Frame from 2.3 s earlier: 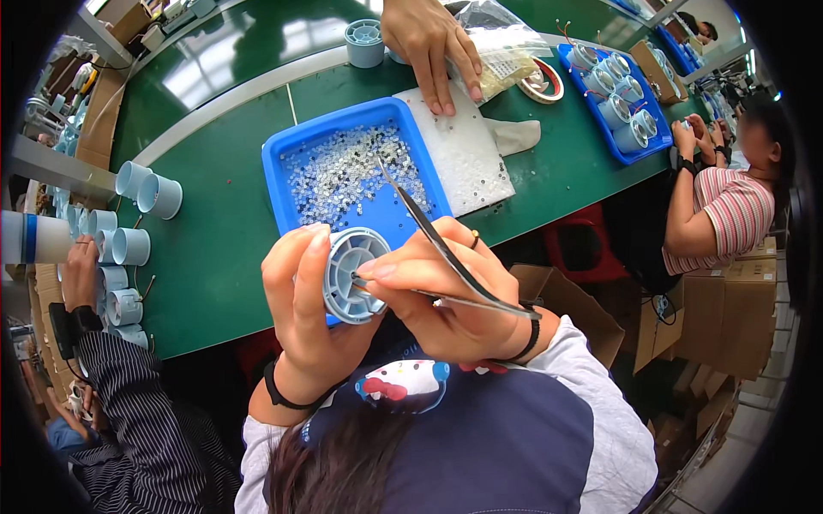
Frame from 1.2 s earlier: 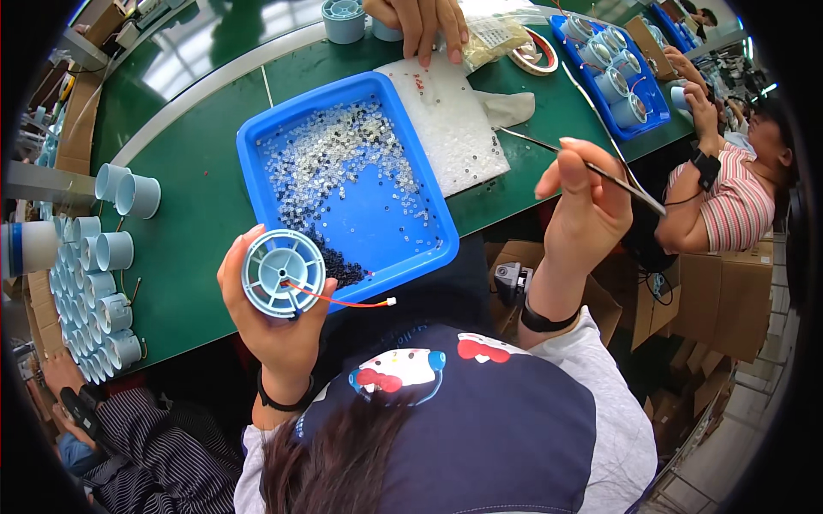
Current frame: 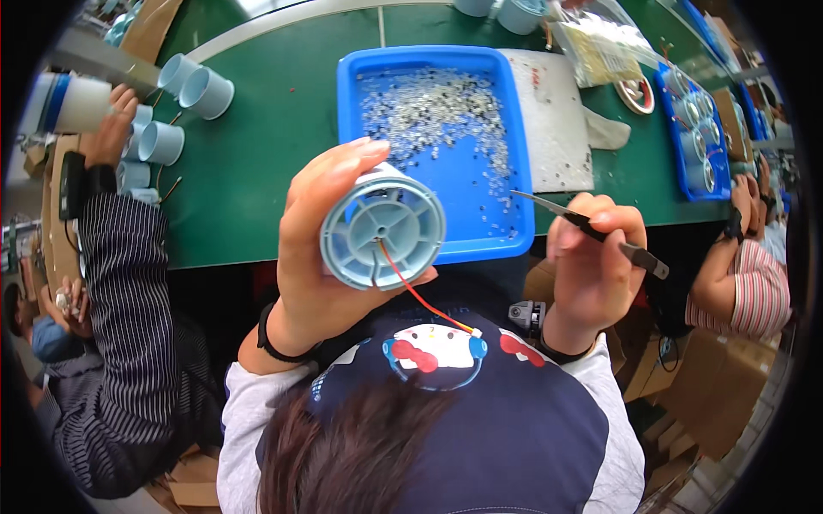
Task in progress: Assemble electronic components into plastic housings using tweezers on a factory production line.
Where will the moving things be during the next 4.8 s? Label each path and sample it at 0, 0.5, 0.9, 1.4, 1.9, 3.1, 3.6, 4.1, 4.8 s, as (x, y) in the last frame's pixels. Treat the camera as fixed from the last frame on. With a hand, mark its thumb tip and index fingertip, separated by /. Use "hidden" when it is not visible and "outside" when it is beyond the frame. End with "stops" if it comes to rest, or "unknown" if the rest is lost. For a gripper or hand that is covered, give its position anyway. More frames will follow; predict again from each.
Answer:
metal tweezers: (594, 231) (613, 223) (616, 225) (628, 242) (633, 250) (552, 313) (558, 279) (549, 186) (650, 198)
light blue plastic housing with wire: (382, 231) (257, 70) (237, 98) hidden hidden (229, 95) stops
light blue plastic housing with wire: (473, 5) (473, 5) (473, 5) (473, 5) outside (394, 245) (416, 229) (421, 233) (114, 319)
left hand: (431, 266)/(351, 156) (278, 100)/(241, 46) (240, 116)/(234, 69) (447, 15)/outside outside (440, 258)/(356, 180) (434, 241)/(398, 168) (433, 262)/(395, 157) (157, 292)/(132, 230)
right hand: (617, 239)/(591, 219) (625, 228)/(607, 207) (618, 227)/(605, 209) (632, 243)/(617, 228) (641, 247)/(626, 232) (524, 321)/(524, 271) (476, 245)/(474, 217) (546, 183)/(503, 164) (672, 208)/(651, 176)

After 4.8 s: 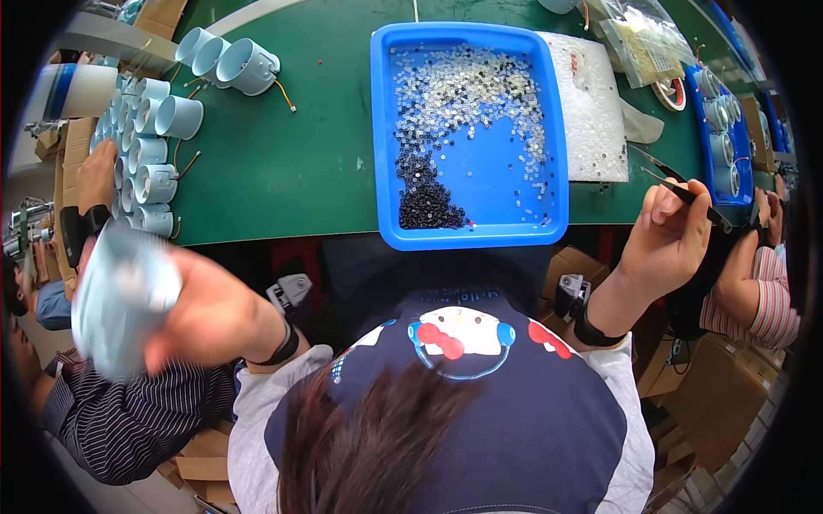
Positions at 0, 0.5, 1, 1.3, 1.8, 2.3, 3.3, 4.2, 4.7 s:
metal tweezers: (684, 194) (683, 196) (685, 204) (661, 235) (631, 294) (637, 278) (641, 178) (644, 183) (503, 186)
light blue plastic housing with wire: (125, 302) (207, 220) (260, 182) (346, 232) (461, 239) (484, 236) (475, 243) (428, 214) (264, 200)
left hand: (173, 272)/(147, 207) (262, 222)/(190, 187) (283, 203)/(222, 159) (388, 231)/(275, 164) (491, 247)/(449, 170) (495, 274)/(482, 171) (506, 301)/(488, 183) (481, 280)/(407, 134) (315, 226)/(210, 163)
right hand: (705, 206)/(686, 172) (704, 208)/(689, 181) (704, 216)/(689, 189) (691, 251)/(670, 211) (606, 303)/(601, 266) (538, 261)/(541, 234) (673, 148)/(622, 167) (642, 182)/(620, 153) (524, 189)/(527, 183)

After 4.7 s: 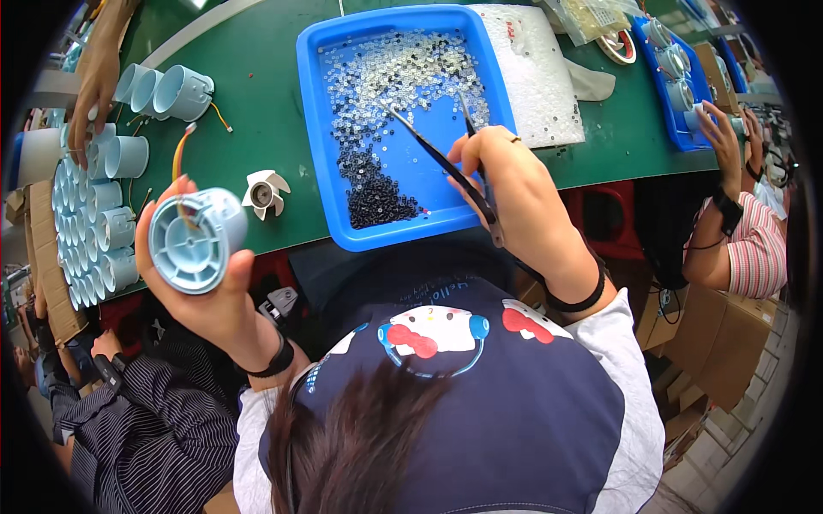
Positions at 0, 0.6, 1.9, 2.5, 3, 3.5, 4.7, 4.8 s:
metal tweezers: (453, 173) (451, 171) (669, 135) (626, 142) (658, 183) (672, 189) (666, 208) (664, 202)
light blue plastic housing with wire: (197, 238) (171, 254) (168, 243) (170, 238) (159, 239) (155, 182) hidden hidden
left hand: (253, 254)/(147, 204) (191, 255)/(139, 237) (183, 236)/(136, 225) (186, 233)/(141, 222) (162, 231)/(134, 219) (171, 187)/(134, 152) unknown
right hand: (476, 173)/(477, 167) (480, 168)/(482, 164) (634, 123)/(653, 126) (611, 138)/(616, 141) (654, 148)/(649, 147) (678, 167)/(660, 156) (681, 215)/(659, 180) (681, 206)/(654, 167)

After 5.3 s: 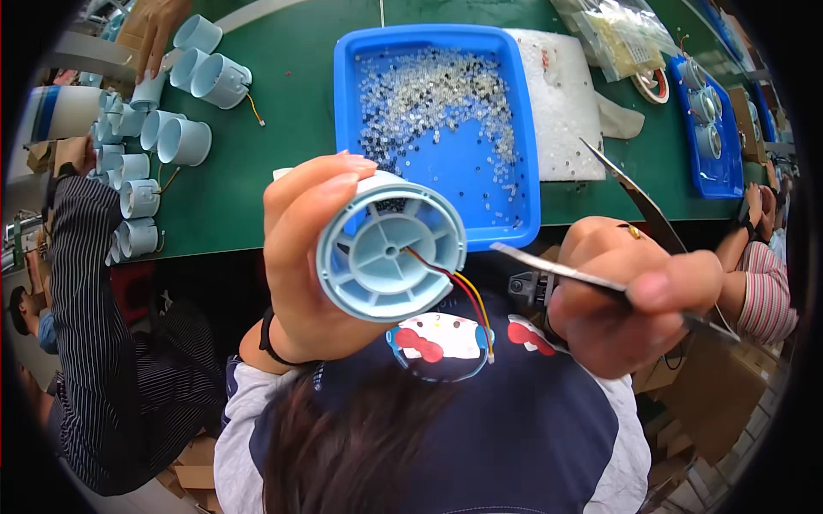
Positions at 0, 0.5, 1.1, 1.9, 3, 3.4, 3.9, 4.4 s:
metal tweezers: (617, 290) (543, 336) (563, 211) (614, 311) (560, 347) (658, 305) (634, 333) (596, 356)
light blue plastic housing with wire: (391, 248) (405, 258) (430, 232) (423, 259) (443, 272) (417, 251) (458, 267) (454, 259)
left hand: (442, 269)/(354, 167) (435, 259)/(362, 192) (451, 254)/(425, 166) (470, 273)/(405, 192) (447, 321)/(480, 206) (433, 325)/(452, 212) (476, 318)/(485, 205) (478, 299)/(466, 192)
right hand: (662, 341)/(637, 278) (487, 341)/(510, 311) (476, 236)/(470, 223) (598, 343)/(574, 284) (468, 319)/(474, 298) (593, 320)/(615, 299) (597, 350)/(619, 317) (525, 332)/(546, 316)

